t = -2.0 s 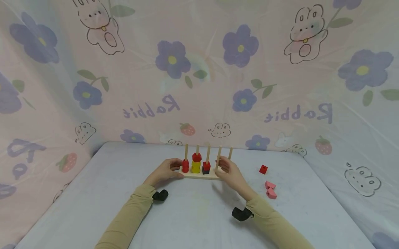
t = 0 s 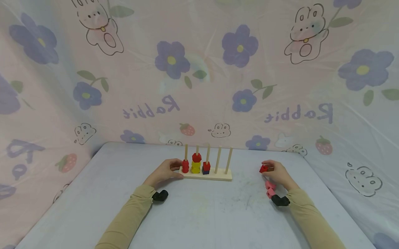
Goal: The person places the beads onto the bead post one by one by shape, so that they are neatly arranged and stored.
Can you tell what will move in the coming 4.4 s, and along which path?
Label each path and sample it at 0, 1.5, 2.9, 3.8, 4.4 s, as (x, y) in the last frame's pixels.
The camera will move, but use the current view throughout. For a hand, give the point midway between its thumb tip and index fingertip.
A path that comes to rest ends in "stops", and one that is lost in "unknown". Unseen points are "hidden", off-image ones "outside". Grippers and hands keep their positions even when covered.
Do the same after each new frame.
red square bead: (263, 169) (217, 140) (208, 155) (207, 161) (207, 161)
right hand: (265, 170) (218, 140) (211, 156) (218, 164) (243, 172)

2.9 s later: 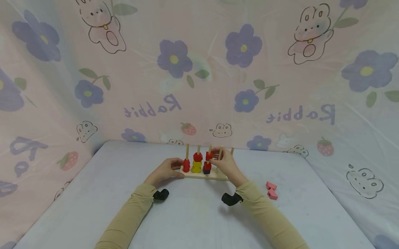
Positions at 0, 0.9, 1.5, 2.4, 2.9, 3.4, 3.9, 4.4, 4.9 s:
pink triangular bead: (272, 194) (272, 194) (272, 194) (272, 194) (273, 195) (274, 196) (271, 196) (256, 166) (241, 140)
right hand: (212, 156) (219, 164) (244, 172) (273, 191) (273, 195) (274, 198) (273, 196) (257, 167) (242, 141)

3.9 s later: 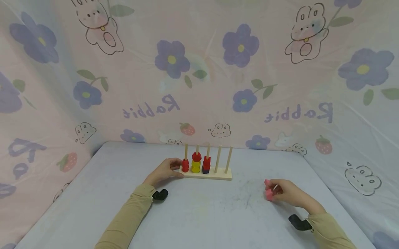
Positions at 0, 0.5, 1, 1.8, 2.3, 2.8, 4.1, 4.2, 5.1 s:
pink triangular bead: (269, 195) (254, 165) (239, 140) (223, 141) (221, 143) (219, 153) (216, 170) stops
right hand: (272, 195) (255, 166) (240, 140) (225, 142) (223, 144) (220, 154) (229, 166) (235, 166) (273, 184)

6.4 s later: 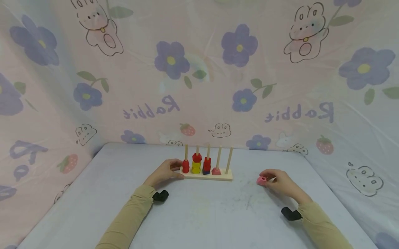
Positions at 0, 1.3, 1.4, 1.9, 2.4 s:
pink triangular bead: (262, 181) (221, 143) (220, 144) (218, 155) (217, 167)
right hand: (264, 180) (224, 144) (223, 144) (222, 152) (220, 168)

